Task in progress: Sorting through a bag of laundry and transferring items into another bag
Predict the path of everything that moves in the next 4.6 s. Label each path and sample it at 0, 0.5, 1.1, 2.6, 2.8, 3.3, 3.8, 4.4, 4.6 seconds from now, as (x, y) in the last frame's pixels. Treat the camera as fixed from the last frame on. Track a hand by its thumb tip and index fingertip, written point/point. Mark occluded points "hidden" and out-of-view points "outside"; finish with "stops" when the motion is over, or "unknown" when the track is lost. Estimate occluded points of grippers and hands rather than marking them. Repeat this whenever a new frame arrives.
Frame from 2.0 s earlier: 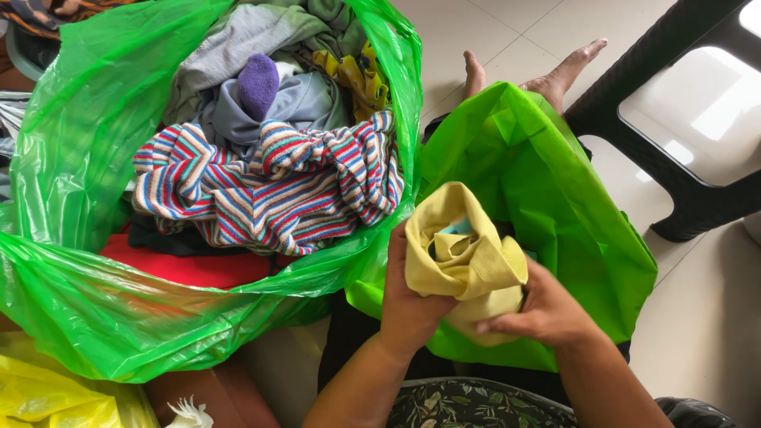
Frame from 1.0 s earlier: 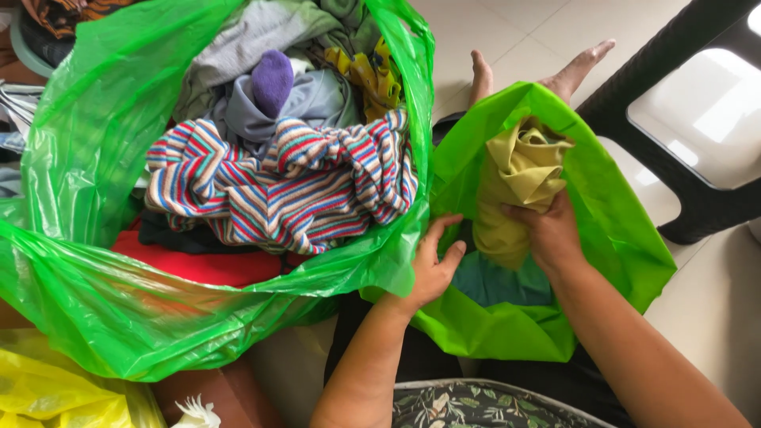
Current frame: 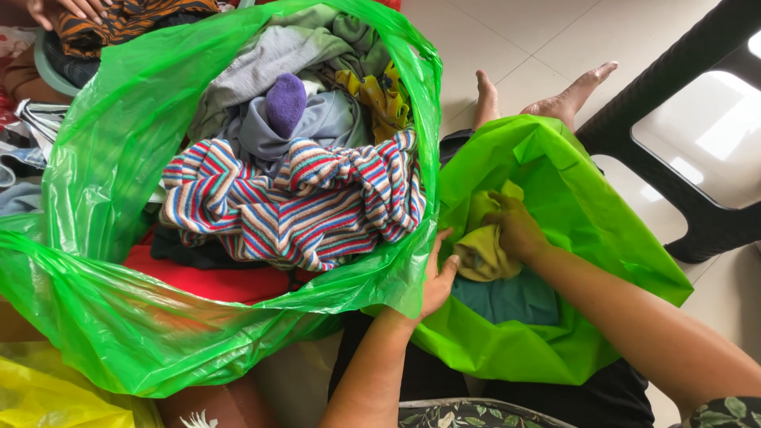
mustard yellow garment: (487, 238) (480, 225) (373, 205) stops
gray shorts with side stripes: (303, 126) (303, 126) (303, 126) (303, 126) (303, 126) (301, 124) (336, 113) (327, 118) (330, 122)
purple and white sock: (287, 102) (287, 102) (287, 102) (285, 108) (276, 106) (252, 108) (280, 89) (287, 94) (274, 93)
left hand: (456, 262)/(451, 232) (471, 274)/(464, 240) (416, 321)/(419, 302) (302, 117)/(279, 97) (282, 114)/(265, 91) (222, 116)/(217, 103) (339, 121)/(299, 77) (293, 94)/(277, 80) (264, 105)/(256, 82)
right hand: (495, 230)/(481, 226) (476, 230)/(466, 222) (401, 196)/(396, 164) (298, 211)/(298, 211) (324, 118)/(304, 204) (311, 150)/(302, 111) (365, 112)/(369, 109) (327, 117)/(337, 101) (358, 93)/(365, 97)

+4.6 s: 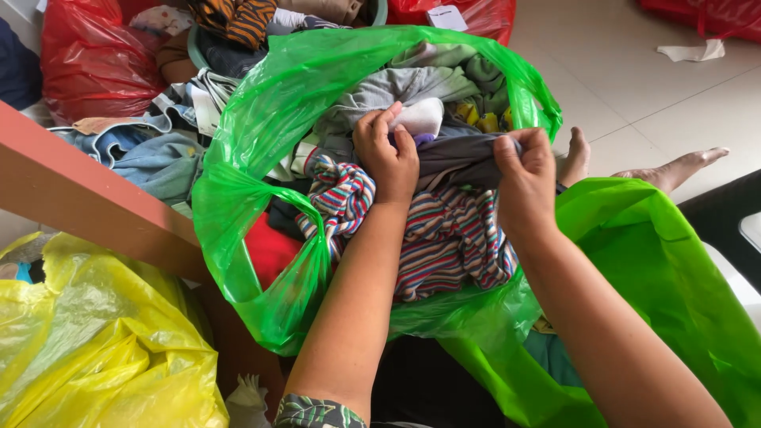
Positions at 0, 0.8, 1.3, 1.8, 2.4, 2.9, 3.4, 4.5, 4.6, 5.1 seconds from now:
gray shorts with side stripes: (464, 157) (526, 139) (481, 149) (543, 144) (598, 200) (500, 207) (478, 184) (534, 192) (541, 197) (568, 209)
purple and white sock: (416, 119) (401, 127) (409, 126) (411, 126) (416, 130) (403, 142) (384, 158) stops
left hand: (401, 127)/(403, 107) (385, 133)/(394, 124) (415, 130)/(413, 123) (413, 130)/(411, 122) (453, 176)/(468, 132) (429, 137)/(437, 124) (462, 157)/(465, 142) (437, 154)/(439, 138) (435, 149)/(436, 135) (424, 149)/(443, 136)
right hand: (499, 137)/(504, 141) (629, 117)/(635, 90) (488, 203)/(494, 150) (601, 152)/(647, 124) (639, 180)/(632, 150) (563, 205)/(583, 189) (444, 207)/(500, 131) (593, 200)/(567, 164) (602, 212)/(577, 169) (614, 211)/(590, 168)

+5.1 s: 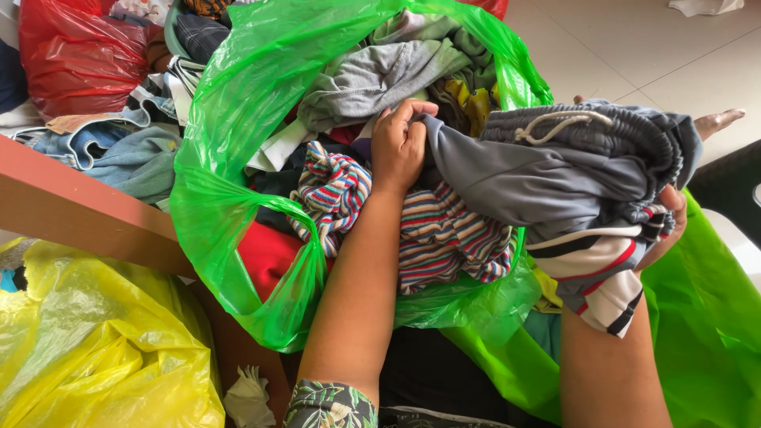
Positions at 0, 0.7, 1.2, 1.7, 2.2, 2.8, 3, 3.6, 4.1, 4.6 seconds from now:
gray shorts with side stripes: (568, 184) (495, 147) (506, 136) (572, 107) (514, 122) (478, 151) (446, 159) (443, 167) (495, 173) (488, 181)
left hand: (418, 126)/(437, 112) (442, 102)/(430, 80) (464, 220)/(444, 135) (423, 127)/(415, 102) (469, 153)/(497, 126) (409, 164)/(424, 124) (353, 137)/(340, 109) (373, 158)/(357, 112) (384, 183)/(373, 164) (348, 137)/(361, 129)
right hand: (616, 184)/(591, 140) (508, 178)/(508, 155) (523, 135)/(536, 114) (599, 142)/(585, 91) (512, 148)/(517, 122) (535, 195)/(509, 175) (599, 155)/(559, 207) (509, 178)/(526, 93) (641, 137)/(653, 111) (645, 99)/(633, 88)

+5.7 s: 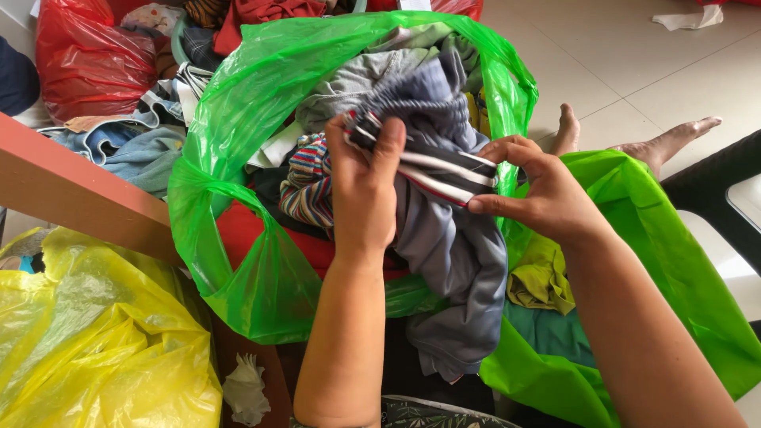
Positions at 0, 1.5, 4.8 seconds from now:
gray shorts with side stripes: (440, 202) (394, 165) (444, 201)
left hand: (398, 126)/(377, 116) (351, 48)/(364, 30) (365, 185)/(378, 168)
right hand: (471, 212)/(482, 174) (502, 298)/(454, 257) (477, 25)/outside

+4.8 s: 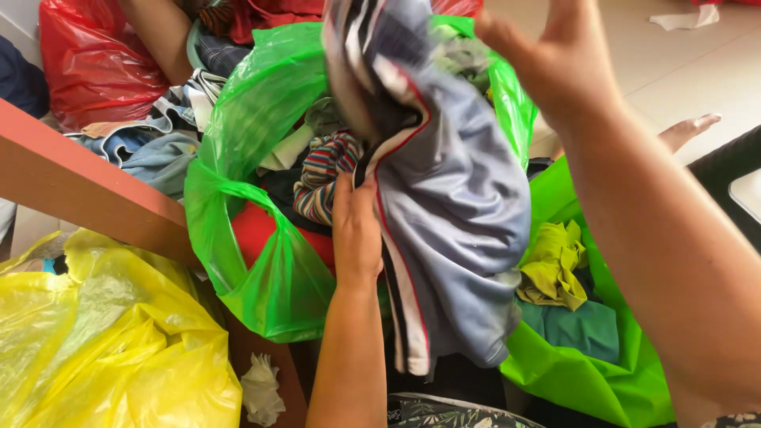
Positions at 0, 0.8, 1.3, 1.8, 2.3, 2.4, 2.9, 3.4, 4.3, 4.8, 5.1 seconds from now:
gray shorts with side stripes: (446, 202) (444, 220) (446, 219) (440, 203) (480, 119) (493, 120) (516, 109) (538, 91) (556, 164) (618, 246) (621, 239)
left hand: (367, 187)/(380, 170) (415, 227)/(392, 196) (363, 209)/(385, 178) (344, 166)/(367, 136) (334, 40)/(363, 8) (361, 35)/(381, 28) (399, 43)/(393, 16) (385, 96)/(335, 0) (464, 215)/(467, 132) (605, 247)/(624, 186) (577, 224)/(578, 165)
right hand: (478, 27)/outside (486, 203)/(502, 203) (572, 163)/(529, 157) (526, 156)/(498, 151) (613, 32)/outside (635, 20)/outside (684, 9)/outside unknown

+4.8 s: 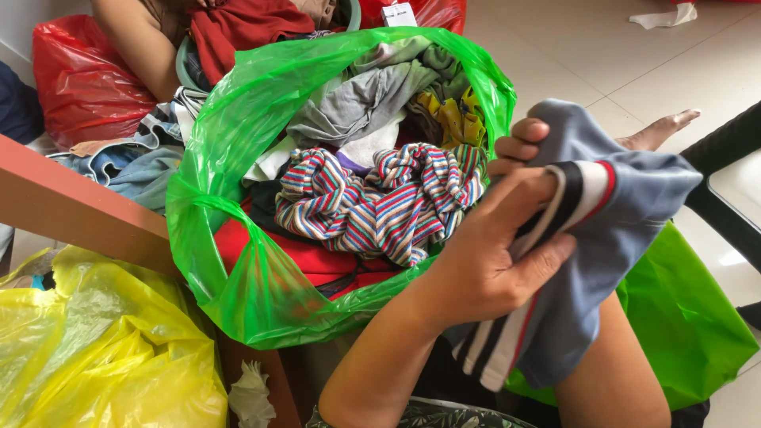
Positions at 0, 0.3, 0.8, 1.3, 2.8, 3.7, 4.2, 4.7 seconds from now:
gray shorts with side stripes: (577, 244) (579, 238) (539, 207) (548, 221) (515, 254) (516, 235) (582, 258) (517, 284)
left hand: (565, 246)/(576, 188) (540, 225)/(535, 169) (502, 204)/(468, 159) (489, 268)/(493, 182) (474, 239)/(468, 194) (479, 229)/(464, 195) (472, 264)/(465, 202) (470, 266)/(441, 250)
right hand: (648, 135)/(545, 123) (648, 148)/(525, 122) (582, 242)/(553, 160) (577, 226)/(575, 189) (632, 185)/(549, 195) (525, 254)/(538, 209) (584, 251)/(587, 234) (576, 253)/(550, 210)

